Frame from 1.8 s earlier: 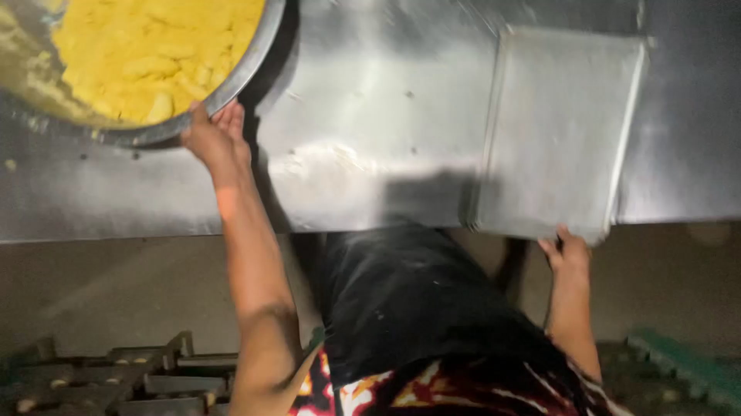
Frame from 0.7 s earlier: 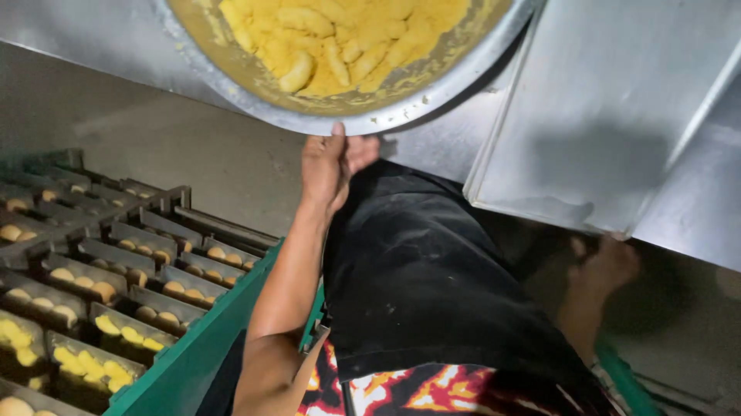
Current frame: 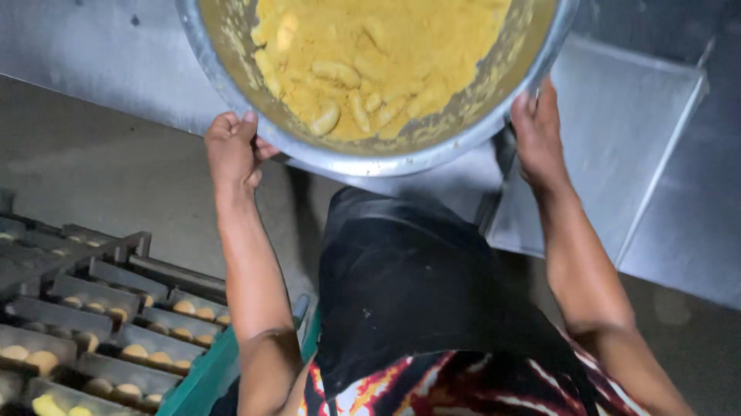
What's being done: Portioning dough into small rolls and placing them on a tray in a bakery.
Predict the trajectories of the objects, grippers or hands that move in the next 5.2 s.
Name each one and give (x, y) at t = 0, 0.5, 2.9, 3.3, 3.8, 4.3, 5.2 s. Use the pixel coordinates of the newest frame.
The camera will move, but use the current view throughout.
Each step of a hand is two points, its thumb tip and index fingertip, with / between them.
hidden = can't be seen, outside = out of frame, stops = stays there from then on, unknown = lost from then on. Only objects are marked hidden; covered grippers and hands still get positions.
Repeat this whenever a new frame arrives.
large metal basin of yellow crumbs: (376, 46) outside stops
handful of yellow dough rolls: hidden outside hidden outside outside (456, 8) (599, 84)
handful of yellow dough rolls: hidden hidden outside outside (439, 48) (514, 34) (616, 87)
left hand: (246, 108)/(249, 120) (325, 26)/outside outside outside outside (446, 22)/outside (562, 81)/(571, 79)

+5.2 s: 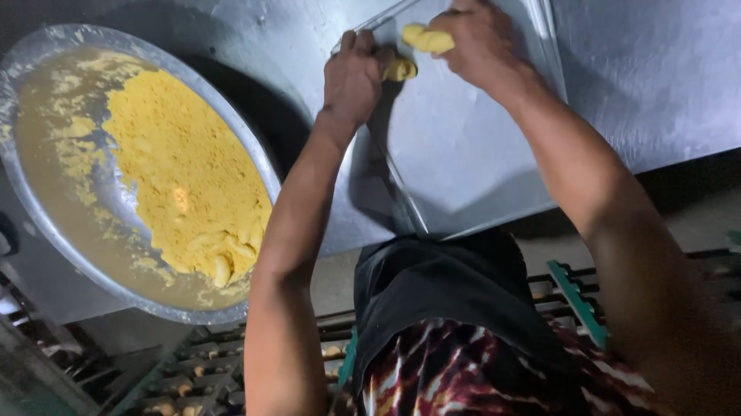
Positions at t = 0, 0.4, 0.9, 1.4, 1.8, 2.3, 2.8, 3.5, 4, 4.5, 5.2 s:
handful of yellow dough rolls: (397, 69) (394, 72) (437, 82) (386, 97) (350, 114) stops
handful of yellow dough rolls: (428, 39) (471, 21) (462, 62) (463, 52) (463, 44) (382, 92) stops
handful of yellow dough rolls: hidden hidden hidden hidden hidden hidden (177, 243) (177, 250) (202, 226) (225, 202) (245, 216)
handful of yellow dough rolls: hidden hidden hidden hidden hidden hidden hidden hidden (207, 156) (255, 206) (220, 196)
left hand: (383, 78)/(389, 67) (418, 107)/(417, 82) (425, 97)/(435, 81) (375, 108)/(381, 91) (363, 193)/(360, 174) (202, 222)/(189, 211) (180, 245)/(176, 236) (185, 258)/(178, 243) (238, 202)/(237, 193) (237, 211)/(228, 196) (250, 225)/(243, 209)
right hand: (449, 49)/(437, 34) (481, 50)/(487, 28) (475, 67)/(475, 56) unknown

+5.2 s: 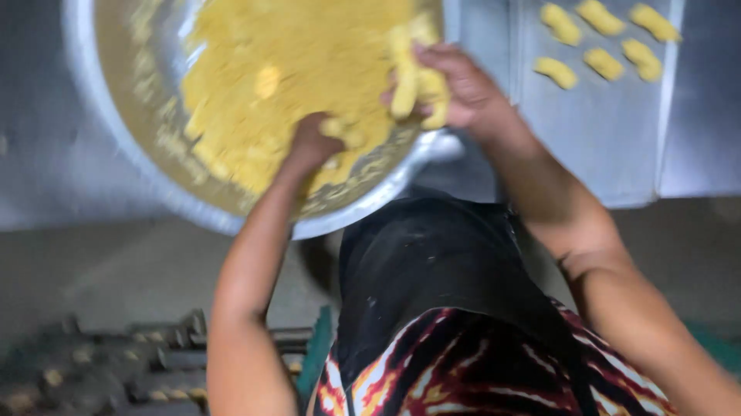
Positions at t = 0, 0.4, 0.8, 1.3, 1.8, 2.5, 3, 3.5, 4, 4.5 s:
handful of yellow dough rolls: (338, 133) (408, 107) (508, 128) (491, 129) (533, 143) (522, 109) hidden hidden hidden hidden
handful of yellow dough rolls: (417, 75) (577, 121) (550, 116) (583, 112) (577, 126) (566, 104) hidden hidden hidden hidden
handful of yellow dough rolls: hidden hidden hidden hidden hidden hidden hidden hidden (259, 83) (321, 124)
left hand: (342, 144)/(338, 125) (447, 113)/(437, 85) (519, 126)/(529, 118) (511, 145)/(514, 128) (531, 149)/(537, 141) (525, 123)/(532, 101) (188, 169)/(179, 162) (157, 217)/(150, 213) (285, 139)/(274, 132) (286, 121)/(280, 111)
right hand: (417, 51)/(394, 56) (556, 118)/(556, 101) (546, 127)/(552, 114) (579, 130)/(588, 93) (565, 146)/(573, 135) (563, 109)/(570, 93) (285, 77)/(264, 49) (300, 131)/(274, 128) (285, 92)/(267, 82) (336, 119)/(326, 116)

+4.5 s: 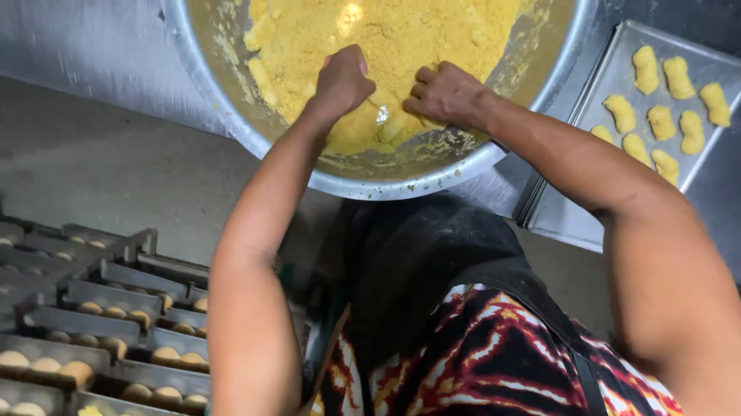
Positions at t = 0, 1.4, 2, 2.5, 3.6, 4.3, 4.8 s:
rectangular metal baking tray: (637, 144) (637, 144) (637, 144) (637, 144) (568, 147) (598, 139) (652, 155)
handful of yellow dough rolls: (415, 106) (592, 186) (607, 184) (655, 222) stops
handful of yellow dough rolls: hidden (542, 168) (524, 195) stops
left hand: (364, 89)/(361, 76) (545, 183)/(562, 177) (517, 141)/(530, 132) (524, 132)/(533, 112) (499, 200)/(488, 191) (501, 195)/(485, 188) (550, 226)/(536, 186)
right hand: (427, 106)/(416, 100) (568, 197)/(584, 183) (591, 170)/(605, 159) (598, 153)/(614, 140) (604, 229)/(605, 235) (594, 239)/(597, 223) (657, 263)/(659, 228)

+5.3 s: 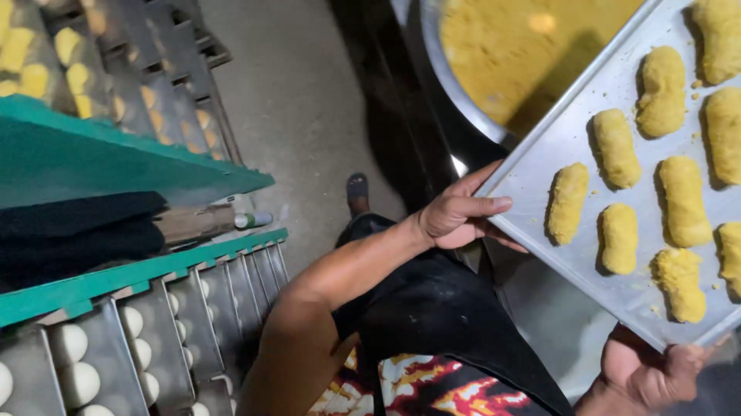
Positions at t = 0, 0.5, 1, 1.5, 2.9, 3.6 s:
rectangular metal baking tray: (660, 150) (429, 58) (256, 11) outside outside hidden
left hand: (501, 203)/(525, 162) (309, 178)/(331, 142) (209, 114)/(214, 85) (204, 23)/outside outside outside
right hand: (677, 342)/(734, 294) (524, 199)/(524, 161) unknown

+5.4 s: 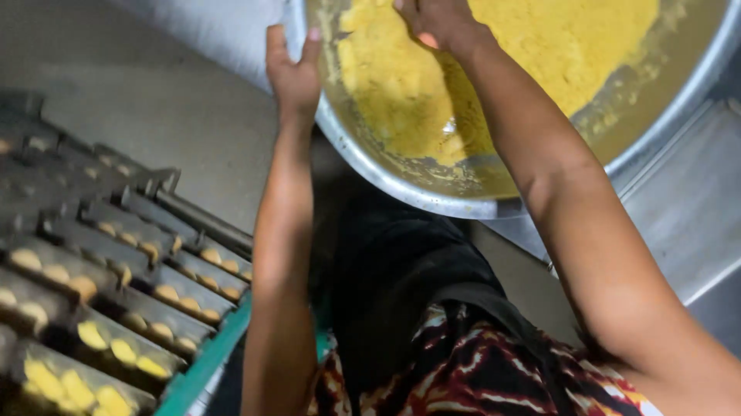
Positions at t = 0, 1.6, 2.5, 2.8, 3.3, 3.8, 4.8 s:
large metal basin of yellow crumbs: (509, 58) (478, 47) stops
handful of yellow dough rolls: hidden hidden (416, 27) (381, 23) (385, 66) (388, 102) (625, 168)
handful of yellow dough rolls: hidden hidden (517, 56) (526, 62) (534, 56) (464, 91) (629, 191)
left hand: (313, 33)/(301, 31) (393, 49)/(385, 5) (425, 44)/(429, 11) (399, 26)/(394, 11) (391, 35)/(381, 9) (404, 94)/(401, 72) (612, 175)/(631, 163)
right hand: (394, 8)/(407, 9) (534, 27)/(545, 21) (508, 74)/(515, 61) (498, 73)/(506, 57) (513, 51)/(526, 30) (459, 114)/(469, 78) (620, 187)/(625, 179)

